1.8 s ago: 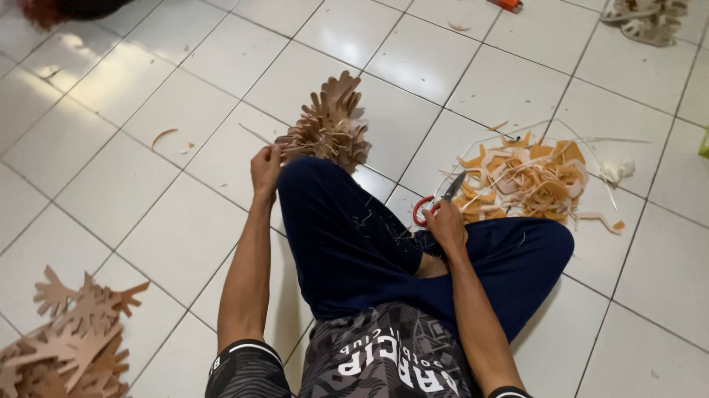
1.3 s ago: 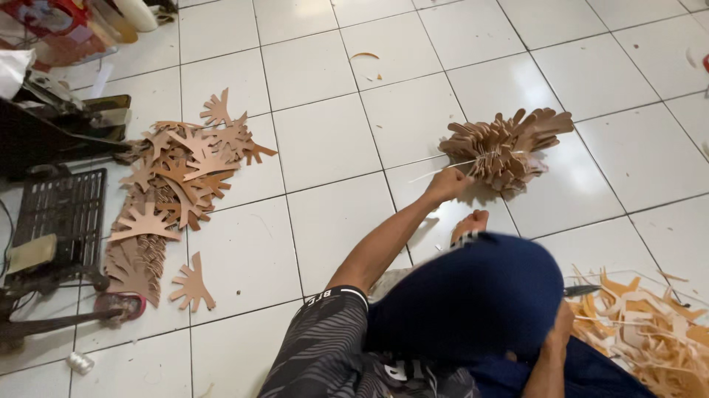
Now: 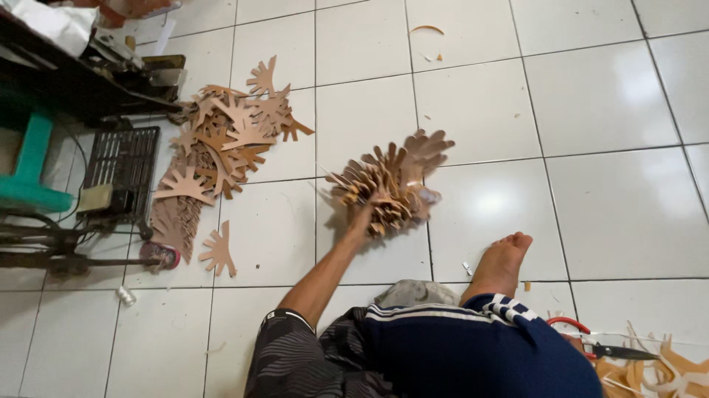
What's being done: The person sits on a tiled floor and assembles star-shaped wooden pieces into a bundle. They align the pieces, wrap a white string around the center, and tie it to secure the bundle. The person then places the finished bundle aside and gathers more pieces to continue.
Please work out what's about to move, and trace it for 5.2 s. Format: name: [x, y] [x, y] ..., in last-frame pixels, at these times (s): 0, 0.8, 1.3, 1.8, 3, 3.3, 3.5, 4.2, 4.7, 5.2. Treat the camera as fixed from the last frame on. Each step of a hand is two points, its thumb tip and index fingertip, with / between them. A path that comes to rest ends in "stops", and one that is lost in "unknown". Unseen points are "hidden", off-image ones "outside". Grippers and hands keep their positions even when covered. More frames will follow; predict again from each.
tied bundle of brown cutouts: [388, 188] [385, 180] [471, 169] [510, 156] [555, 128] [555, 128] [555, 128] [555, 128] [555, 128] [574, 117]
left hand: [379, 191]/[356, 198] [380, 183]/[377, 181] [473, 172]/[462, 190] [488, 159]/[483, 168] [422, 261]/[417, 224] [378, 255]/[361, 223] [381, 252]/[361, 221] [378, 235]/[371, 211] [285, 265]/[269, 257] [282, 266]/[255, 258]
right hand: [541, 325]/[551, 331] [553, 321]/[562, 325] [575, 346]/[584, 349] outside [601, 265]/[606, 270] [506, 236]/[510, 237] [478, 243]/[480, 242] [470, 219]/[488, 219] [493, 162]/[515, 159] [511, 135]/[542, 126]

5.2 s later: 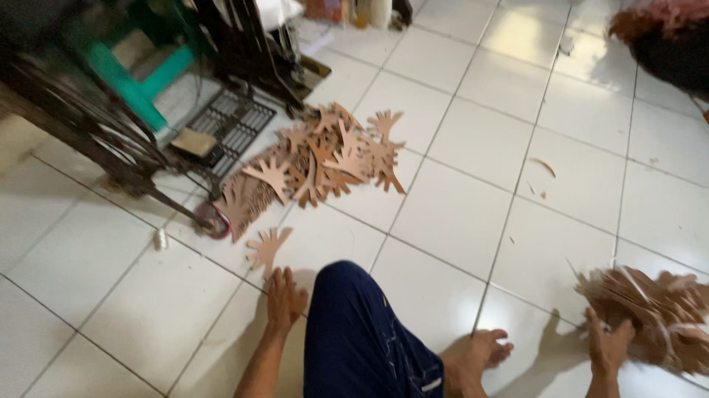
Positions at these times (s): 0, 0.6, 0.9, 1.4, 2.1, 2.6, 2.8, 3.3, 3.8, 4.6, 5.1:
loose pile of brown cutouts: [316, 164] [316, 164] [316, 164] [343, 185] [496, 311] [491, 301] [491, 301] [491, 301] [517, 341] outside outside
single tan fan-shaped cutout: [384, 124] [384, 124] [384, 124] [384, 124] [384, 124] [418, 117] [419, 150] [550, 253] outside stops
single tan fan-shaped cutout: [267, 248] [267, 248] [267, 248] [267, 248] [267, 248] [261, 246] [258, 251] [344, 261] [443, 273] hidden hidden
thick stack of tan cutouts: hidden hidden hidden hidden hidden hidden hidden hidden hidden [569, 381] [537, 367]
left hand: [304, 288]/[285, 266] [273, 239]/[243, 225] [264, 181]/[234, 175] [305, 195]/[281, 177] [379, 246]/[376, 226] [286, 245]/[281, 238] [286, 249]/[283, 241] [315, 230]/[311, 217] [463, 273]/[463, 249] [538, 380]/[569, 334] [524, 364]/[502, 328]
right hand: [585, 301]/[613, 306] [420, 251]/[453, 228] [339, 165]/[364, 129] [343, 178]/[362, 149] [542, 314]/[572, 314] [403, 153]/[419, 131] [419, 171]/[423, 160] [540, 292]/[551, 281] [485, 334]/[531, 321] outside outside

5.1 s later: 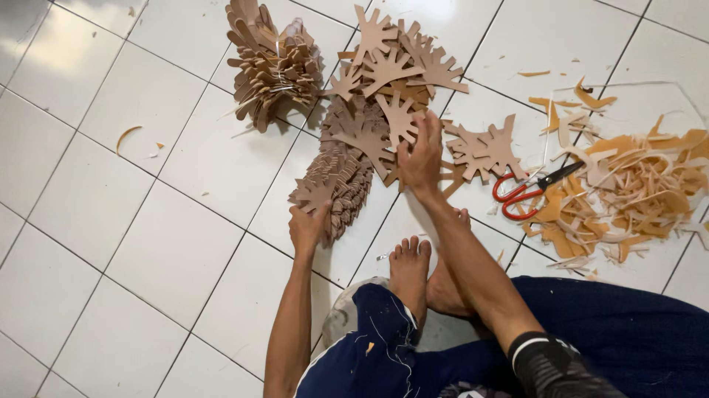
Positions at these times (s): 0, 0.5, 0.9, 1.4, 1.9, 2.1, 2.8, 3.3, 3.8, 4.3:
loose pile of brown cutouts: [388, 105] [398, 94] stops
thick stack of tan cutouts: [336, 186] [323, 197] [331, 188] [325, 180] [310, 205] [324, 216] [339, 236] [317, 232] [275, 213] [290, 198]
left hand: [329, 202]/[303, 208] [299, 230]/[292, 232] [294, 221]/[278, 218] [327, 218]/[317, 207] [325, 230]/[323, 216] [329, 241]/[323, 227] [333, 222]/[337, 213] [329, 220]/[326, 211] [289, 200]/[289, 196] [291, 184]/[288, 180]
right hand: [405, 143]/[415, 118] [330, 207]/[349, 170] [324, 232]/[333, 231] [325, 213]/[353, 167] [329, 240]/[342, 198] [339, 239]/[355, 179] [341, 229]/[360, 207] [358, 203]/[350, 206] [335, 220]/[337, 175] [321, 235]/[327, 185]

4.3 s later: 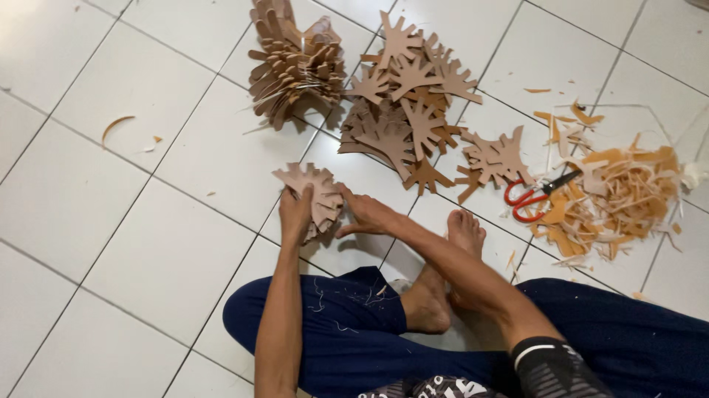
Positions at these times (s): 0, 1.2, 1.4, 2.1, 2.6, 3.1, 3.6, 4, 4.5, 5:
thick stack of tan cutouts: [311, 199] [308, 199] [308, 199] [308, 199] [303, 201] [316, 197] [341, 196] [339, 204] [288, 208] [293, 206]
thin stack of tan cutouts: [371, 133] [362, 137] [360, 138] [366, 171] hidden hidden hidden hidden hidden hidden
left hand: [310, 185]/[303, 182] [371, 162]/[359, 161] [368, 158]/[363, 155] [372, 175]/[359, 177] [305, 192]/[293, 183] [317, 206]/[297, 197] [359, 219]/[329, 191] [356, 219]/[346, 207] [292, 202]/[299, 225] [299, 201]/[308, 208]
right hand: [339, 239]/[341, 188] [374, 152]/[388, 104] [368, 148]/[375, 119] [386, 184]/[385, 145] [314, 217]/[312, 164] [331, 207]/[334, 167] [357, 216]/[357, 182] [371, 218]/[358, 179] [371, 139]/[385, 95] [374, 147]/[380, 118]

